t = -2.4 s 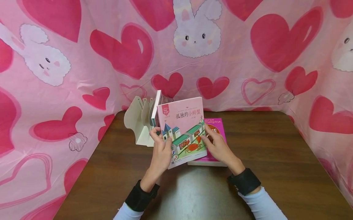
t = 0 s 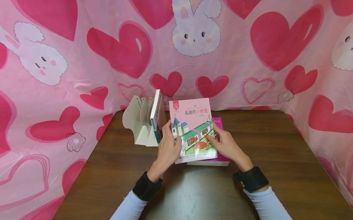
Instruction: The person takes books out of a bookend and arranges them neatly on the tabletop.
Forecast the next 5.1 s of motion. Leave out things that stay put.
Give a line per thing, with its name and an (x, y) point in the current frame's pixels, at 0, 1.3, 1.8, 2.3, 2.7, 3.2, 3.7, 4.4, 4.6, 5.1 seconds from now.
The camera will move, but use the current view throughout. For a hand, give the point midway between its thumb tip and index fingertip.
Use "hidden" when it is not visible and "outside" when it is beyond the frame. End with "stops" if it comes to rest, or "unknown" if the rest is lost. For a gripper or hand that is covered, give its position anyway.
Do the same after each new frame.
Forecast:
pink picture book with crab cover: (192, 130) (199, 131) (202, 131) (204, 132) (206, 133) stops
left hand: (175, 128) (181, 127) (183, 127) (185, 128) (188, 128) (189, 128) stops
right hand: (208, 131) (213, 133) (216, 133) (217, 134) (219, 135) stops

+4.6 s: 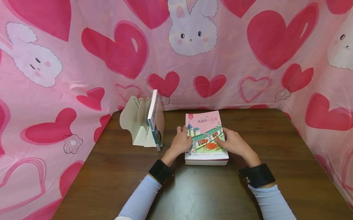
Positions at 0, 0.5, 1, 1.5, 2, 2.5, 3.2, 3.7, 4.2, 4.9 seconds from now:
left hand: (188, 131) (188, 131) (188, 131) (188, 132) (189, 132) (188, 131) (188, 137) (187, 142) (178, 145) (159, 148)

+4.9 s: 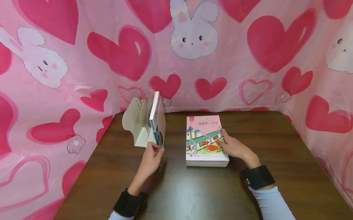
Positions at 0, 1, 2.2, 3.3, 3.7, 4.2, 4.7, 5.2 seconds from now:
white and teal JINGDIAN fairy-tale book: (157, 120) (157, 120) (156, 123) (155, 124) (154, 126) (153, 127) (152, 129) (150, 131)
left hand: (160, 149) (158, 131) (158, 134) (157, 136) (156, 139) (156, 142) (155, 146) (153, 148)

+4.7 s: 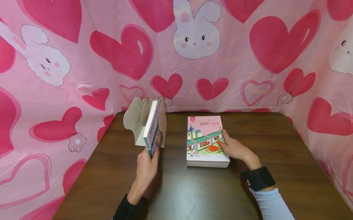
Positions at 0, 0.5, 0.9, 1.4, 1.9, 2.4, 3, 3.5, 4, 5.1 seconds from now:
white and teal JINGDIAN fairy-tale book: (153, 129) (152, 131) (149, 134) (148, 135) (148, 137) (150, 139) (155, 138) (158, 136) (161, 136) (167, 133)
left hand: (156, 145) (154, 147) (152, 151) (150, 153) (150, 156) (151, 158) (154, 157) (156, 154) (159, 152) (163, 145)

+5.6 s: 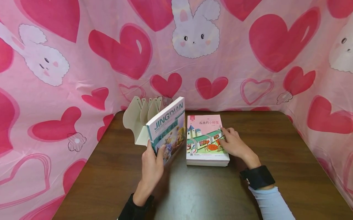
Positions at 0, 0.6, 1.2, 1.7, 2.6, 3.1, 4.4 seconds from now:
white and teal JINGDIAN fairy-tale book: (168, 130) (165, 130) (169, 129) (171, 130) (176, 131) (179, 130) (188, 129)
left hand: (161, 140) (158, 138) (160, 135) (159, 134) (163, 131) (161, 131) (171, 127)
right hand: (221, 135) (215, 133) (206, 132) (197, 130) (198, 130) (199, 130) (207, 129)

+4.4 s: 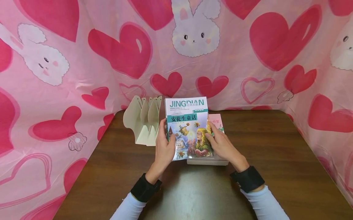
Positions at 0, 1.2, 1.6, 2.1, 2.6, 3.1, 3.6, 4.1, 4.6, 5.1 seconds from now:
white and teal JINGDIAN fairy-tale book: (189, 128) (195, 128) (198, 129) (201, 130) (204, 130) (206, 131) (207, 132) stops
left hand: (171, 126) (176, 126) (178, 126) (182, 126) (184, 127) (187, 128) (189, 130) (189, 132) stops
right hand: (207, 128) (213, 128) (215, 128) (218, 128) (220, 129) (222, 131) (223, 132) (223, 133) stops

